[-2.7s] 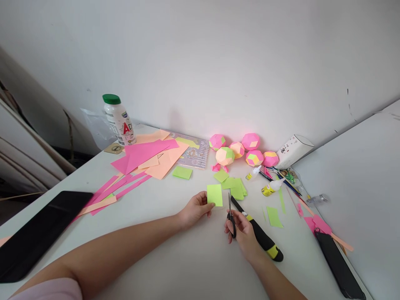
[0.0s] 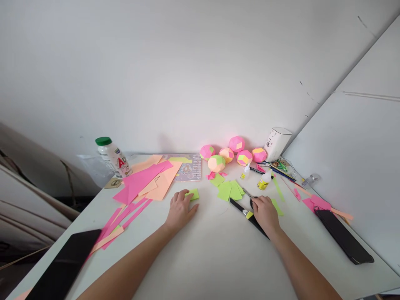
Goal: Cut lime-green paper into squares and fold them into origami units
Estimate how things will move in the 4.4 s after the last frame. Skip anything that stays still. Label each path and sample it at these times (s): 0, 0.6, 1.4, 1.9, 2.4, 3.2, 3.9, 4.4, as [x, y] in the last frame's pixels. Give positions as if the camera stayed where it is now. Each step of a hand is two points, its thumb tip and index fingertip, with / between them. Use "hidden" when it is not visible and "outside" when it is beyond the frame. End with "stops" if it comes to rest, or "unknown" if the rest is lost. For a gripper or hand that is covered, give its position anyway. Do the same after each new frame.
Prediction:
black and yellow utility knife: [252, 219] [254, 219] [242, 229] [238, 229] [237, 228] [242, 234] stops
folded lime-green paper: [192, 195] [202, 209] [202, 209] [204, 210] [204, 212] [210, 217] stops
left hand: [195, 203]/[194, 197] [202, 219]/[206, 206] [202, 217]/[205, 205] [203, 220]/[206, 209] [203, 221]/[207, 209] [207, 225]/[210, 221] [206, 222]/[214, 219] [206, 224]/[218, 219]
right hand: [256, 202]/[251, 204] [252, 220]/[247, 214] [244, 234]/[233, 228] [240, 233]/[228, 226] [240, 234]/[227, 225] [239, 236]/[228, 227] stops

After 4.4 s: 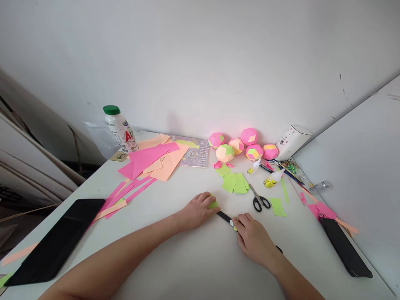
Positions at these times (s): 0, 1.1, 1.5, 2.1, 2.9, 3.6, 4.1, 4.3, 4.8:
black and yellow utility knife: [246, 231] [245, 230] [244, 228] [241, 224] [239, 219] [238, 217] [236, 214] [241, 214] [246, 219]
left hand: [209, 212]/[221, 210] [207, 208]/[210, 211] [206, 207]/[206, 213] [206, 207]/[207, 213] [207, 207]/[205, 215] [208, 207]/[206, 215] [208, 208]/[207, 215] [213, 218]/[211, 212] [209, 210]/[214, 204]
right hand: [241, 232]/[231, 221] [240, 230]/[230, 219] [238, 228]/[229, 217] [234, 223]/[227, 212] [230, 219]/[224, 208] [229, 218]/[223, 206] [228, 215]/[223, 203] [234, 216]/[228, 204] [242, 222]/[232, 209]

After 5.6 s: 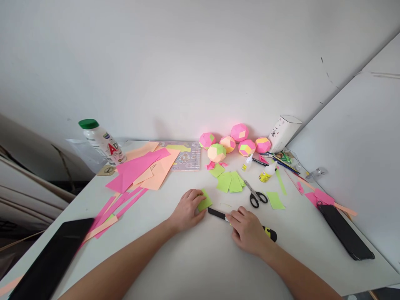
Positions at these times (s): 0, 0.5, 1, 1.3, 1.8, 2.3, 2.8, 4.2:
black and yellow utility knife: [242, 224] [241, 224] [240, 223] [241, 224] [243, 228] [243, 227] [241, 222] [237, 211]
left hand: [203, 210]/[207, 200] [204, 210]/[208, 201] [204, 208]/[207, 205] [204, 210]/[205, 208] [203, 210]/[204, 214] [203, 209]/[203, 214] stops
right hand: [235, 229]/[224, 217] [235, 228]/[224, 217] [236, 227]/[223, 217] [236, 227]/[224, 217] [236, 231]/[226, 221] [235, 229]/[226, 219] [232, 225]/[223, 214] [230, 213]/[223, 203]

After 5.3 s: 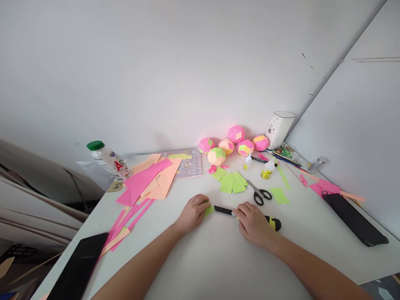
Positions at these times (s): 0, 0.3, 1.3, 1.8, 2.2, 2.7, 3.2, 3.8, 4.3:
black and yellow utility knife: [247, 216] [246, 218] [247, 218] [246, 218] [248, 221] [249, 227] [250, 228] [249, 226] [247, 225]
left hand: [204, 206]/[213, 208] [204, 206]/[212, 207] [209, 212]/[213, 207] [209, 212]/[213, 208] [208, 211]/[213, 209] [210, 211]/[215, 214] [209, 212]/[211, 217] stops
right hand: [242, 220]/[233, 216] [243, 224]/[232, 219] [243, 223]/[232, 219] [242, 223]/[232, 219] [242, 225]/[231, 219] [241, 230]/[230, 222] [242, 231]/[231, 222] [240, 230]/[230, 221] [237, 227]/[229, 219]

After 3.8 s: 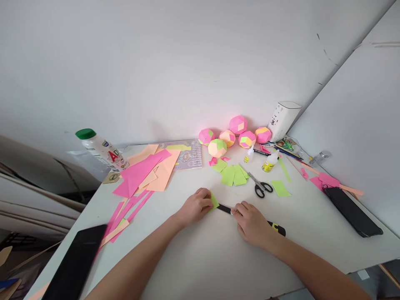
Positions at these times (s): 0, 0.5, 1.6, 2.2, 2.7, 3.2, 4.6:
black and yellow utility knife: [250, 218] [248, 217] [244, 210] [240, 206] [244, 204] [251, 206] [252, 211]
left hand: [211, 204]/[211, 211] [211, 205]/[211, 211] [210, 205]/[210, 212] [211, 205]/[210, 213] [215, 212]/[213, 207] [209, 203]/[209, 202] [208, 204]/[214, 207]
right hand: [241, 222]/[231, 213] [239, 219]/[230, 211] [234, 213]/[227, 207] [231, 209]/[225, 201] [237, 207]/[228, 199] [248, 211]/[236, 205] [250, 214]/[245, 210]

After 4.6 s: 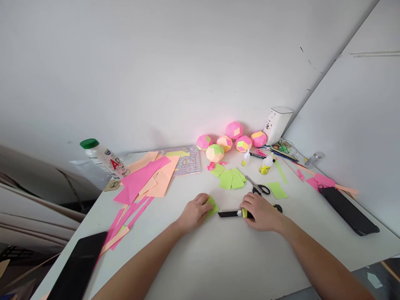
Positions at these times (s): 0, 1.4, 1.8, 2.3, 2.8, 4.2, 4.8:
right hand: [248, 216]/[243, 213] [251, 215]/[250, 216] [249, 218]/[242, 218] [247, 218]/[240, 217] [247, 217]/[239, 216] [246, 217]/[239, 216] [242, 214]/[236, 210]

